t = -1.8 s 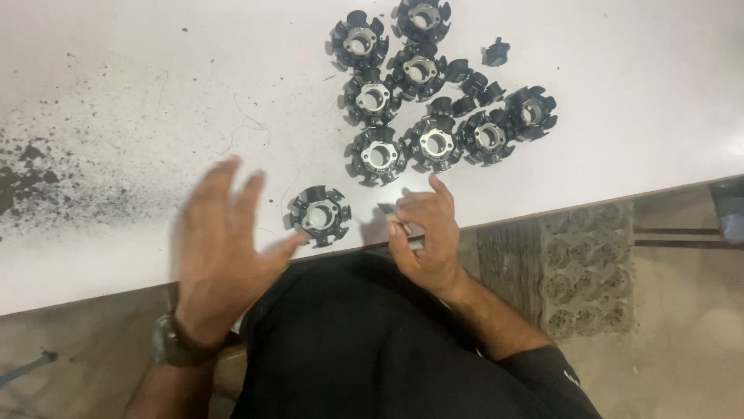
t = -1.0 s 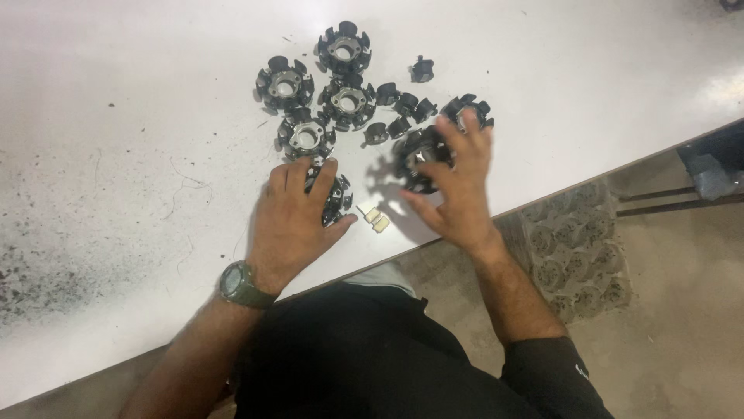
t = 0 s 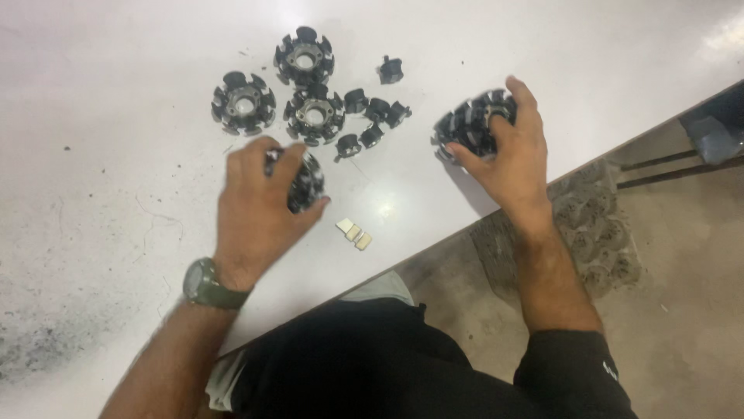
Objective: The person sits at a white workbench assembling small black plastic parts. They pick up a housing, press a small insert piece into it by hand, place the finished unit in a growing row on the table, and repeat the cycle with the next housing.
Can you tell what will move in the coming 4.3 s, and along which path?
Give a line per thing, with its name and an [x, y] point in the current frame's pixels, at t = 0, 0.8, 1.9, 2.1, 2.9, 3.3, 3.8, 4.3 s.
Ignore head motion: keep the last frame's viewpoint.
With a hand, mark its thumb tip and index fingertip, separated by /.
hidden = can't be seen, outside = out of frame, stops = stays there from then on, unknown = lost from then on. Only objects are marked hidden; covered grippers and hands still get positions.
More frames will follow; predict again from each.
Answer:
black stator core with metal hub: [294, 177] [496, 104] [496, 104] [496, 104] [496, 104] [507, 81] [593, 31] outside
black stator core with metal hub: [493, 118] [600, 101] [590, 110] [594, 105] [624, 86] [622, 77] [659, 37] outside
black stator core with metal hub: [470, 128] [572, 102] [563, 112] [566, 110] hidden hidden hidden hidden
black stator core with metal hub: [451, 139] [587, 97] [564, 107] [576, 95] hidden hidden hidden hidden
black stator core with metal hub: [315, 115] [336, 108] [348, 15] outside [530, 28] [580, 50] outside outside
black stator core with metal hub: [243, 105] [243, 105] [348, 26] outside hidden hidden hidden hidden
black stator core with metal hub: [303, 59] [303, 59] [353, 34] [421, 1] hidden hidden hidden hidden
left hand: [326, 209]/[305, 152] [346, 145]/[336, 111] [379, 47]/[349, 19] [457, 14]/[425, 1] [656, 10]/[588, 54] [484, 134]/[500, 37] [590, 67]/outside [372, 78]/[360, 27]
right hand: [453, 152]/[488, 137] [502, 145]/[532, 125] [539, 129]/[613, 100] [498, 145]/[590, 97] [489, 119]/[572, 53] [517, 132]/[611, 63] [551, 75]/[672, 16] [493, 112]/[559, 43]

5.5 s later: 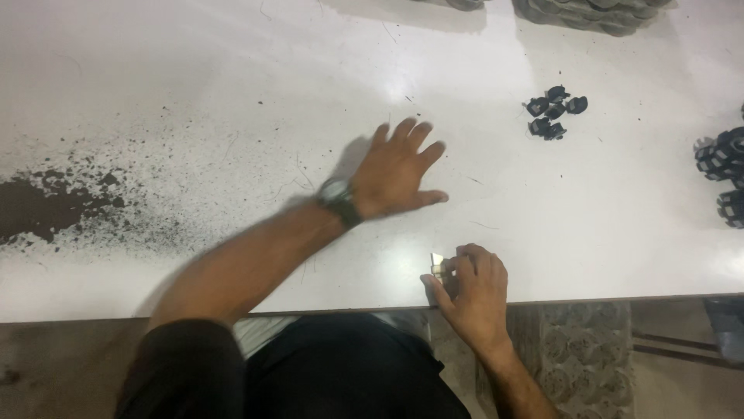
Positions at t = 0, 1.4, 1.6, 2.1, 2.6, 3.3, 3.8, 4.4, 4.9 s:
small blade with taped grip: [441, 269] [446, 219] [446, 230] [452, 236] [454, 220] [431, 237] [432, 229] stops
left hand: [443, 199]/[439, 144] [319, 198]/[311, 158] [247, 330]/[230, 289] [161, 138]/[136, 114] [170, 42]/[116, 5] [184, 294]/[151, 269] [292, 232]/[291, 222] [285, 232]/[278, 257] [297, 233]/[287, 256]
right hand: [430, 282]/[451, 271] [438, 222]/[447, 221] [441, 231]/[448, 228] [448, 241]/[457, 239] [449, 213]/[457, 209] [437, 238]/[442, 224] [437, 236]/[444, 224] [444, 236]/[449, 223] [444, 232]/[448, 221]

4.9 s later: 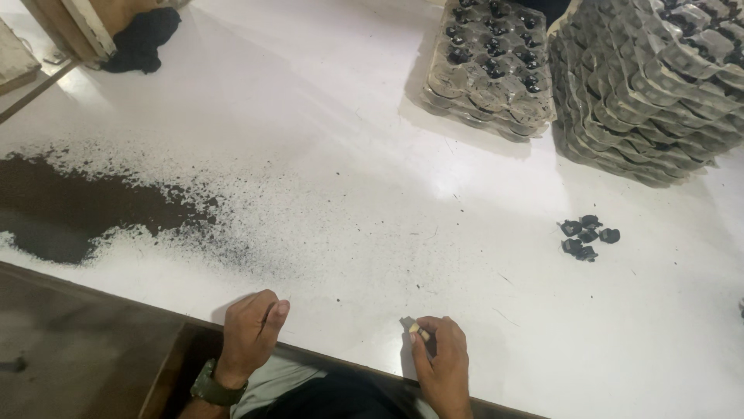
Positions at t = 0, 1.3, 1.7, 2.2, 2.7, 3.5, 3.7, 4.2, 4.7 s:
small black plastic bobbin: hidden hidden hidden hidden hidden [137, 188] [137, 188] [207, 182] [363, 327]
left hand: [284, 299]/[270, 317] [287, 298]/[274, 313] [288, 298]/[274, 314] [290, 301]/[272, 319] [294, 306]/[274, 323] [267, 298]/[256, 309] [174, 203]/[167, 212] [231, 186]/[207, 163] [357, 342]/[353, 312]

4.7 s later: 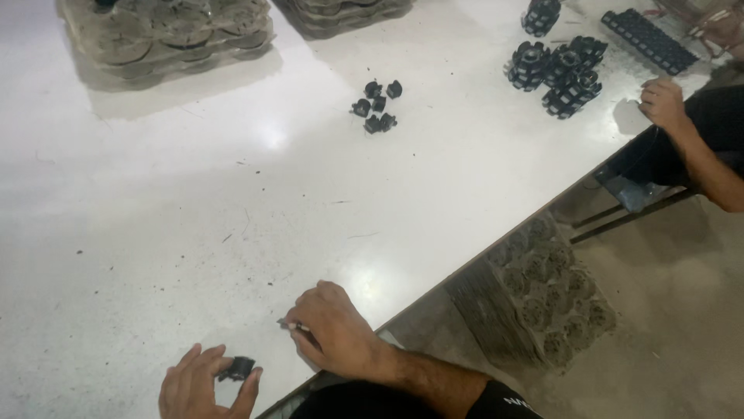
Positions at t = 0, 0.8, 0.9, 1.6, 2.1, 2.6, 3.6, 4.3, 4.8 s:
small blade with taped grip: [293, 326] [285, 334] [286, 333] [253, 348] [258, 386] [255, 393] [254, 394] [243, 351] [244, 351]
small black plastic bobbin: [238, 369] [224, 384] [224, 384] [230, 378] [229, 377] [229, 378] [232, 380] [228, 382] [227, 384]
left hand: [258, 372]/[228, 355] outside outside [225, 404]/[214, 397] [237, 399]/[224, 393] [232, 395]/[226, 399] [227, 398]/[222, 393] [213, 408]/[193, 396] [213, 406]/[204, 405]
right hand: [299, 333]/[293, 325] [289, 340]/[291, 326] [295, 339]/[292, 329] [242, 390]/[246, 363] [260, 391]/[256, 374] [253, 393]/[243, 387] [256, 395]/[245, 399] [254, 390]/[241, 370] [246, 395]/[242, 369]

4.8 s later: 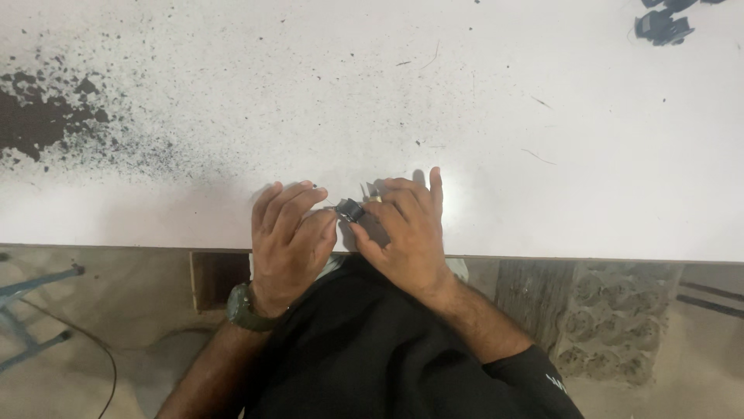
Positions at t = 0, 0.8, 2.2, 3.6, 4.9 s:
small blade with taped grip: [374, 192] [374, 203] [375, 240] [372, 236] [433, 179]
small black plastic bobbin: [349, 209] [353, 223] [365, 218] [361, 212] [490, 78]
left hand: [331, 219]/[328, 215] [335, 231]/[335, 225] [353, 230]/[346, 226] [350, 222]/[343, 216] [68, 2]/[37, 15]
right hand: [355, 228]/[366, 206] [367, 239]/[366, 214] [374, 240]/[377, 231] [368, 238]/[369, 228] [433, 190]/[436, 179]

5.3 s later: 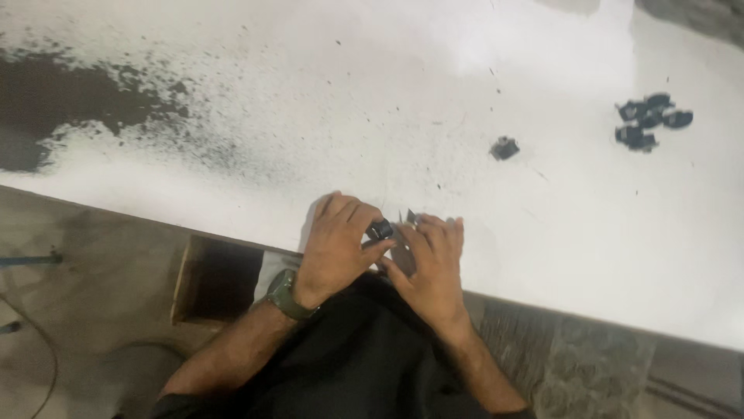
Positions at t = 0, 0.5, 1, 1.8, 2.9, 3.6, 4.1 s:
small blade with taped grip: [412, 220] [401, 235] [388, 274] [384, 281] [403, 250] [395, 239] [394, 240]
small black plastic bobbin: [379, 229] [385, 252] [381, 250] [377, 249] [375, 246] [375, 249] [378, 254]
left hand: [393, 243]/[380, 219] [363, 260]/[375, 244] [367, 267]/[370, 255] [369, 259]/[365, 253] [362, 255]/[360, 232] [360, 256]/[360, 250] [364, 265]/[368, 253]
right hand: [388, 262]/[400, 230] [373, 267]/[389, 242] [386, 279]/[396, 269] [378, 275]/[383, 268] [390, 269]/[391, 252] [374, 269]/[384, 245] [375, 275]/[382, 252]

